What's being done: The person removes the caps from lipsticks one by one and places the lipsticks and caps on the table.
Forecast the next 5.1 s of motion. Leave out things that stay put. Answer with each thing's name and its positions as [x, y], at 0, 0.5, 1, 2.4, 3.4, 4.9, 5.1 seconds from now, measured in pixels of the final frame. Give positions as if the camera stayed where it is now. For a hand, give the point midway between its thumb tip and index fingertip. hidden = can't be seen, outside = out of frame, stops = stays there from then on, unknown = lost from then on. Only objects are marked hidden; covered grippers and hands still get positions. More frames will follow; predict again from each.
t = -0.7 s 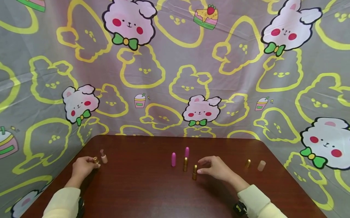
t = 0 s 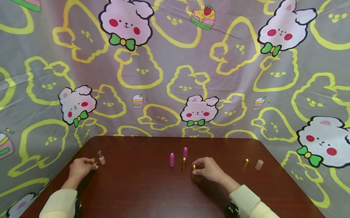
gold lipstick tube: [193, 176] [194, 176] [195, 174] [196, 156] [193, 140] [185, 130] [184, 130]
gold lipstick cap: [194, 168] [195, 168] [196, 166] [202, 151] [204, 137] [196, 130] [194, 130]
left hand: [93, 166] [93, 165] [93, 166] [104, 143] [151, 132] [182, 130] [183, 130]
right hand: [192, 170] [193, 170] [195, 168] [200, 153] [202, 138] [194, 130] [192, 130]

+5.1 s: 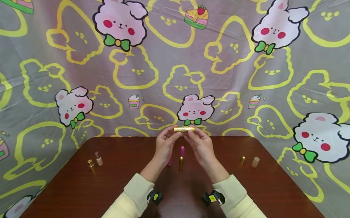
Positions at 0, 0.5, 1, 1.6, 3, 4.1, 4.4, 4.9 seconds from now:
gold lipstick tube: [179, 129] [178, 130] [178, 132] [168, 131] [148, 134] [136, 138] stops
gold lipstick cap: [190, 129] [189, 130] [189, 132] [199, 129] [215, 135] [228, 142] [230, 146] [237, 150]
left hand: [179, 130] [179, 130] [179, 132] [165, 131] [146, 135] [137, 136] [137, 138] [135, 141]
right hand: [188, 129] [187, 130] [186, 131] [197, 130] [213, 135] [227, 143] [230, 146] [237, 151]

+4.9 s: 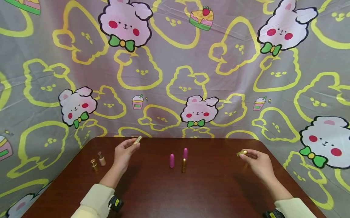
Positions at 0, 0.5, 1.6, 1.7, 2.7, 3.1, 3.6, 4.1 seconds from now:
gold lipstick tube: [138, 140] [135, 141] [133, 142] [134, 142] [130, 146] [129, 148] [129, 152] [128, 153]
gold lipstick cap: [242, 153] [249, 159] [251, 168] stops
left hand: [138, 142] [135, 144] [133, 144] [133, 144] [129, 147] [129, 151] [128, 155] [127, 155]
right hand: [241, 154] [248, 161] [252, 171] [252, 171] [251, 174] stops

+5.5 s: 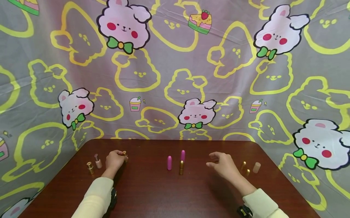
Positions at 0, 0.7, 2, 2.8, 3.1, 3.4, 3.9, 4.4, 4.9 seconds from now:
gold lipstick tube: [181, 170] [181, 170] [181, 169] [187, 157] [188, 153] [188, 147] [189, 138] [187, 131] [186, 128]
gold lipstick cap: [182, 163] [182, 163] [182, 162] [191, 151] [194, 147] [196, 142] [199, 134] [199, 129] [197, 127]
left hand: [125, 158] [124, 158] [124, 157] [123, 156] [122, 153] [123, 147] [134, 139] [151, 131] [164, 129]
right hand: [208, 161] [185, 165] [181, 165] [190, 154] [192, 151] [194, 145] [197, 137] [196, 132] [195, 128]

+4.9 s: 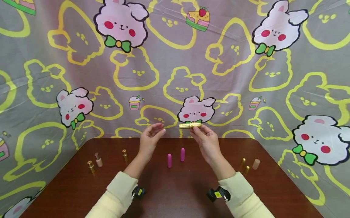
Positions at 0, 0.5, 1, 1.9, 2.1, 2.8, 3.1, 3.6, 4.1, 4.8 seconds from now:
gold lipstick tube: [185, 126] [183, 125] [181, 126] [178, 129] [178, 129] [168, 129] [163, 130] [158, 134] [151, 137] [138, 142]
gold lipstick cap: [196, 125] [194, 124] [192, 125] [190, 128] [189, 128] [199, 128] [202, 130] [211, 134] [217, 139] [234, 143]
left hand: [163, 128] [174, 128] [179, 127] [179, 129] [179, 130] [166, 130] [161, 132] [156, 136] [149, 137] [138, 141]
right hand: [194, 126] [193, 126] [190, 126] [187, 129] [186, 129] [197, 129] [200, 132] [209, 135] [216, 140] [232, 144]

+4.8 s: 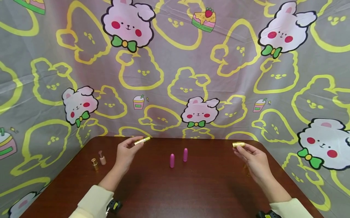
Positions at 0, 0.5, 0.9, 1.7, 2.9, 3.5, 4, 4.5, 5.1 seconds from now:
gold lipstick tube: [142, 141] [132, 141] [126, 143] [117, 148] [116, 153] [117, 154] [118, 156] [119, 158] [120, 159]
gold lipstick cap: [238, 144] [249, 147] [258, 152] [260, 164] [255, 171] stops
left hand: [142, 141] [131, 143] [125, 143] [117, 150] [115, 155] [116, 156] [117, 157] [119, 160] [119, 161]
right hand: [236, 146] [248, 147] [259, 153] [261, 166] [256, 175] [256, 176] [257, 178] stops

